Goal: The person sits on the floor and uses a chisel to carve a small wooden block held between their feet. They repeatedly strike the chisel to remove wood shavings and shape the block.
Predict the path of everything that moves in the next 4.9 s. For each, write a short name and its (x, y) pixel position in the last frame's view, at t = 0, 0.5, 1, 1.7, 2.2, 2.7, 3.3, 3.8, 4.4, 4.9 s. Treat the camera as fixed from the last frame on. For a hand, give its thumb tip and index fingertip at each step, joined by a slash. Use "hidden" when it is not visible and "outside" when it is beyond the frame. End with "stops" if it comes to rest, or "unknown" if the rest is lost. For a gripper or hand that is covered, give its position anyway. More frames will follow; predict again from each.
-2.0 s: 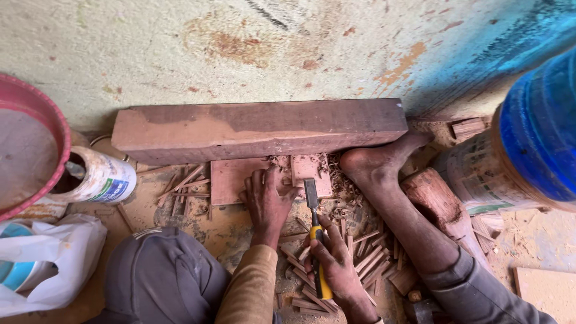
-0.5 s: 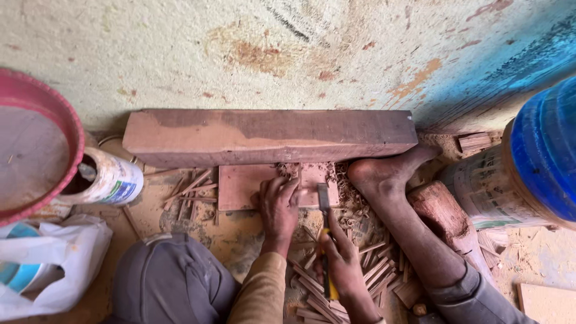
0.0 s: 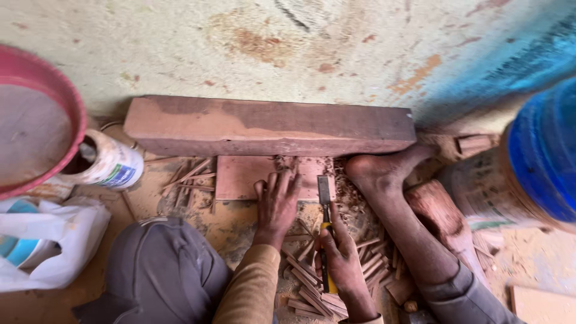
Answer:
chisel with yellow and black handle: (326, 230) (316, 228) (305, 219) (304, 215) (303, 214) (302, 210) (325, 227) (326, 233) (328, 229) (330, 230)
left hand: (288, 196)/(297, 169) (303, 191)/(296, 165) (301, 179)/(275, 155) (299, 177)/(276, 154) (298, 177)/(276, 155) (295, 179)/(277, 157) (291, 196)/(298, 177) (299, 198)/(304, 184) (294, 194)/(297, 183) (298, 200)/(306, 184)
right hand: (321, 232)/(336, 201) (312, 227)/(320, 203) (303, 217)/(311, 195) (302, 212)/(308, 193) (302, 214)/(307, 196) (299, 202)/(303, 185) (323, 222)/(329, 200) (325, 231)/(331, 208) (327, 227)/(334, 204) (328, 227)/(335, 205)

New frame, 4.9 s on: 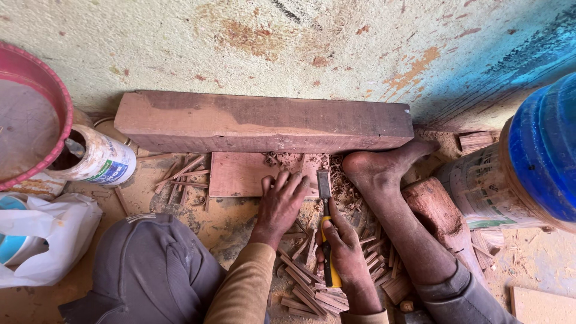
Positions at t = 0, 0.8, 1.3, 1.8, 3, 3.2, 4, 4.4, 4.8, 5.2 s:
chisel with yellow and black handle: (327, 225) (312, 224) (307, 215) (307, 211) (304, 202) (312, 200) (364, 267) (381, 273) (384, 281) (385, 290)
thin wooden peg: (301, 166) (306, 166) (305, 164) (305, 161) hidden hidden (304, 164) (305, 193) hidden hidden
left hand: (296, 195)/(304, 179) (305, 188)/(287, 151) (307, 182)/(284, 149) (308, 177)/(283, 148) (314, 181)/(281, 148) (313, 183)/(281, 147) (289, 160)/(292, 147) (297, 176)/(304, 161) (212, 181)/(211, 147) (275, 298)/(300, 256)
right hand: (325, 223)/(332, 200) (309, 220)/(316, 198) (307, 208)/(313, 190) (306, 207)/(313, 191) (304, 197)/(313, 182) (316, 196)/(320, 178) (364, 263)/(374, 239) (385, 269)/(393, 242) (386, 280)/(394, 250) (386, 293)/(395, 255)

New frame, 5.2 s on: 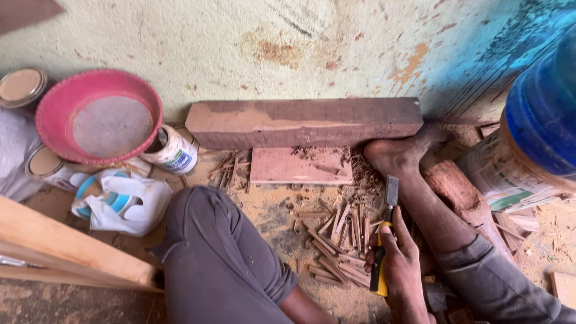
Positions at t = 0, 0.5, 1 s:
chisel with yellow and black handle: (385, 232) (372, 231) (393, 242)
left hand: (289, 189)/(305, 169) (298, 218)/(315, 192) (265, 242)/(279, 215)
right hand: (384, 230)/(395, 208) (371, 226)/(379, 202) (386, 234)/(384, 219)

